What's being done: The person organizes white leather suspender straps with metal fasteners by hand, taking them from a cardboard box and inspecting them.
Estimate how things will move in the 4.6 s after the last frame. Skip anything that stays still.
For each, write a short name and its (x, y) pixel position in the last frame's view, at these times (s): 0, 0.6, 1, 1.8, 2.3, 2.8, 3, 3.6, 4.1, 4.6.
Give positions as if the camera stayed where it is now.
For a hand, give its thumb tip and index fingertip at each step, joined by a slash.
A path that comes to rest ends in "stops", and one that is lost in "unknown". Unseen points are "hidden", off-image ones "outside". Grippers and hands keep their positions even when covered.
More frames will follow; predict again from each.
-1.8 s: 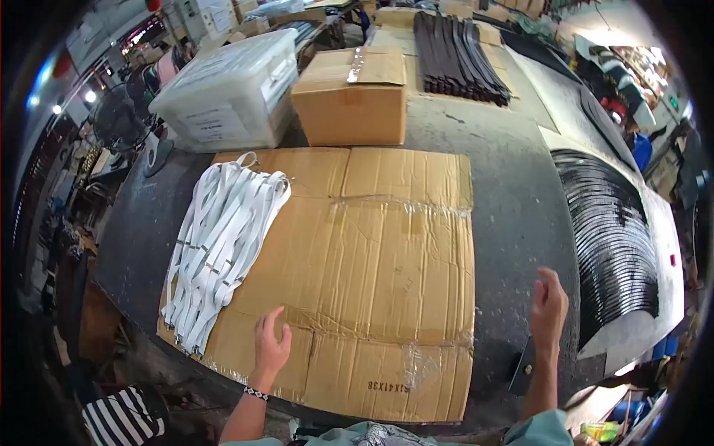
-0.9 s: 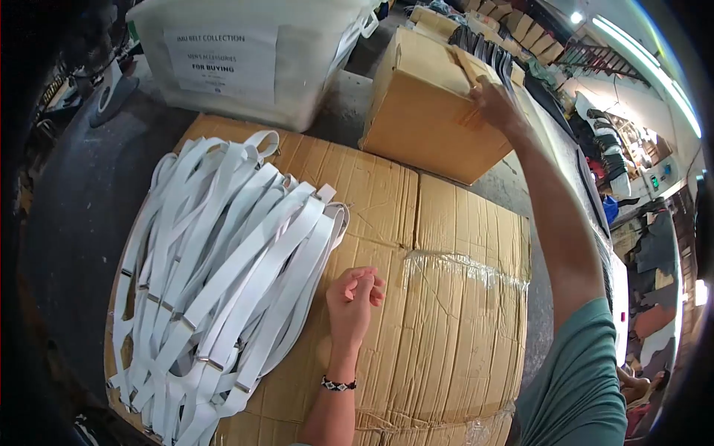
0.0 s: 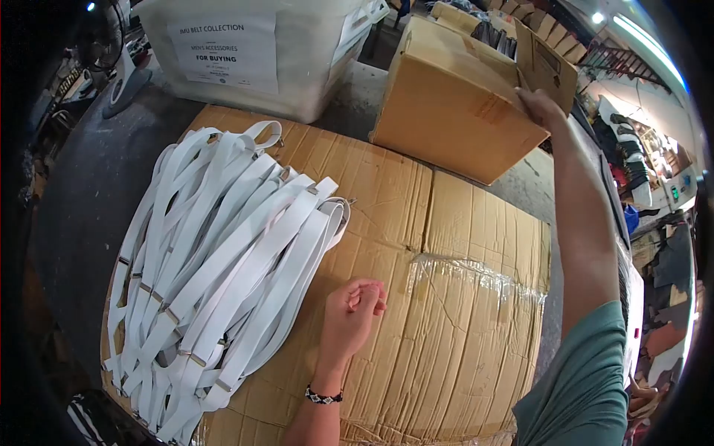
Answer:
brown cardboard box: (469, 103) (479, 108) (474, 100) (479, 107) (473, 107) (474, 125) (477, 126) (473, 131) (466, 134) (474, 131)
left hand: (373, 287)/(381, 286) (381, 291)/(384, 289) (379, 287)/(385, 283) (484, 156)/(483, 126) (420, 62)/(410, 2) (413, 83)/(377, 105) (415, 88)/(365, 107) (391, 129)/(382, 122) (385, 131)/(382, 124) (379, 136)/(382, 142)
right hand: (515, 86)/(524, 100) (551, 109)/(543, 120) (518, 151)/(519, 124) (517, 190)/(522, 171) (522, 207)/(538, 168) (539, 204)/(578, 171) (536, 205)/(574, 173) (557, 187)/(579, 168) (526, 101)/(521, 102) (586, 59)/(585, 47)

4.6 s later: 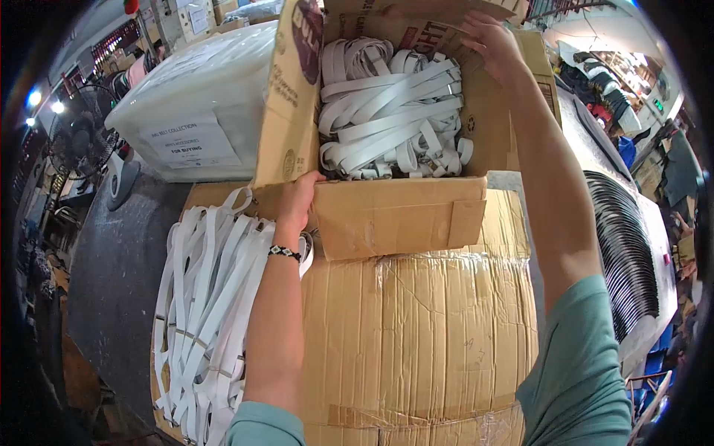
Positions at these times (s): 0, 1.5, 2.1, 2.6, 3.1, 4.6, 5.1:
right hand: (470, 25)/(472, 12) (452, 113)/(436, 85) (427, 109)/(416, 71) (441, 139)/(431, 102) (424, 82)/(437, 85) (449, 105)/(440, 90) (450, 89)/(450, 77)

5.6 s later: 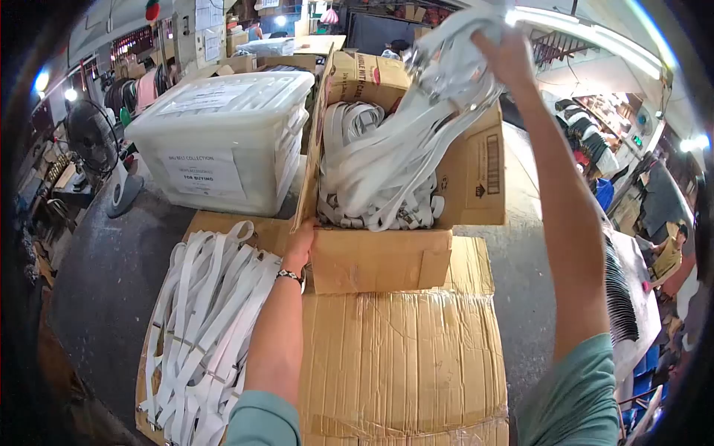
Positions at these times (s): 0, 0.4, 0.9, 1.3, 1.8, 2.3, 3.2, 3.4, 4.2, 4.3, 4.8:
brown cardboard box: (385, 184) (383, 183) (384, 180) (382, 175) (383, 176) (377, 169) (390, 209) stops
bundle of white suspenders: (424, 123) (547, 135) (572, 219) (572, 266) (569, 304) (566, 282) (555, 336) (534, 340) (449, 326) (436, 345) (440, 366)
left hand: (313, 218)/(320, 224) (315, 212)/(318, 210) (317, 191)/(318, 188) (319, 168)/(321, 175) (316, 176)/(325, 197) (355, 167)/(341, 152) (541, 354)/(539, 285) (509, 334)/(512, 280) (426, 358)/(439, 355) (420, 393)/(430, 392) outside
right hand: (470, 32)/(486, 28) outside (662, 99)/(654, 84) (670, 163)/(664, 146) (668, 196)/(664, 181) (669, 204)/(666, 187) (687, 279)/(672, 211) (659, 264)/(640, 202) (467, 388)/(463, 368) (444, 415)/(441, 397) (448, 425)/(448, 405)

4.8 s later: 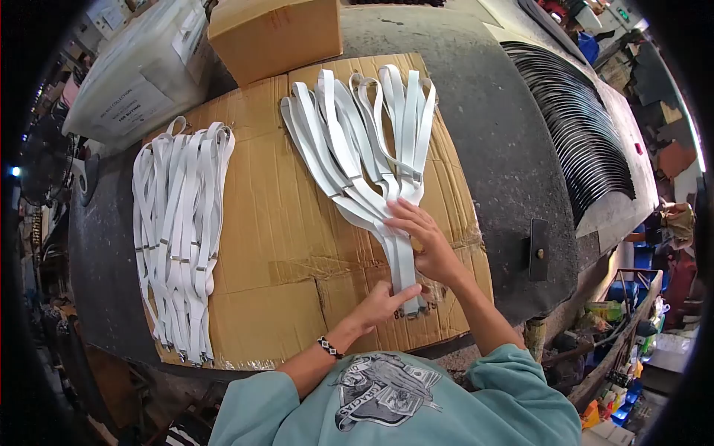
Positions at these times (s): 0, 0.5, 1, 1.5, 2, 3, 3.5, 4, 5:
bundle of white suspenders: (374, 178) (378, 193) (375, 191) (376, 199) stops
left hand: (417, 287)/(425, 288) (405, 287)/(413, 290) (406, 282)/(410, 286) (341, 270)/(331, 259) (287, 255)/(281, 240) (286, 255)/(282, 246) (289, 270)/(283, 254) (294, 277)/(285, 253) (288, 270)/(283, 251)
right hand: (400, 250)/(386, 221) (414, 269)/(417, 256) (413, 263)/(414, 251) (435, 261)/(429, 259) (432, 273)/(430, 267) (379, 390)/(377, 391) (395, 291)/(397, 287) (406, 183)/(413, 177) (410, 322)/(419, 312)

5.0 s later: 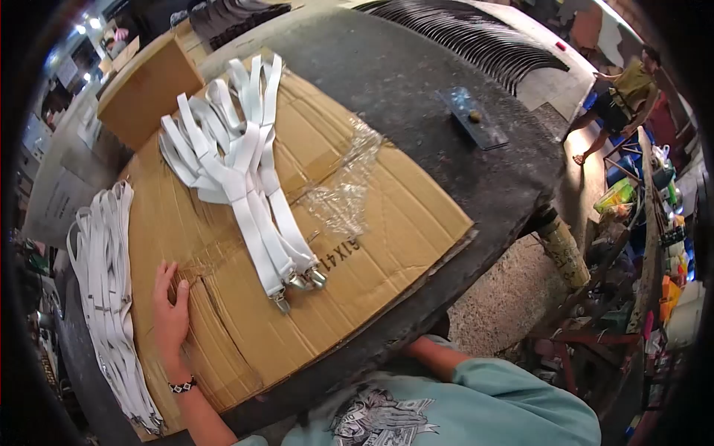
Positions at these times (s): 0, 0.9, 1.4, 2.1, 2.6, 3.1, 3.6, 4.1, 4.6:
left hand: (181, 283)/(173, 264) (191, 408)/(180, 397) (190, 415)/(180, 401) (188, 418)/(181, 403) (262, 433)/(257, 428) (295, 372)/(278, 357) (326, 394)/(307, 377) (341, 390)/(324, 375) (235, 261)/(234, 263)
right hand: (389, 311)/(394, 294) (473, 102)/(479, 101) (484, 108)/(491, 108) (322, 213)/(317, 224) (330, 180)/(324, 176) (324, 191)/(315, 175) (324, 195)/(317, 183) (331, 205)/(323, 197) (337, 198)/(328, 190)

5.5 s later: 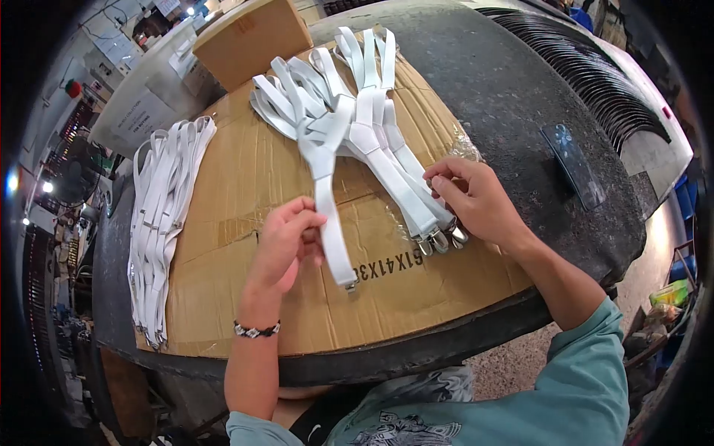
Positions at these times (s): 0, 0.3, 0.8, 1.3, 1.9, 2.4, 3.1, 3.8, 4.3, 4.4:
single white suspender: (321, 162) (288, 225) (271, 213) (285, 222) (301, 240) (344, 239) (334, 242) (331, 254) (330, 243) (332, 238)
left hand: (320, 213)/(324, 212) (270, 300)/(285, 286) (268, 264)/(257, 245) (294, 245)/(282, 215) (287, 266)/(297, 241) (325, 251)/(344, 232) (317, 262)/(328, 237) (312, 269)/(321, 251) (320, 258)/(323, 240) (322, 257)/(326, 235)

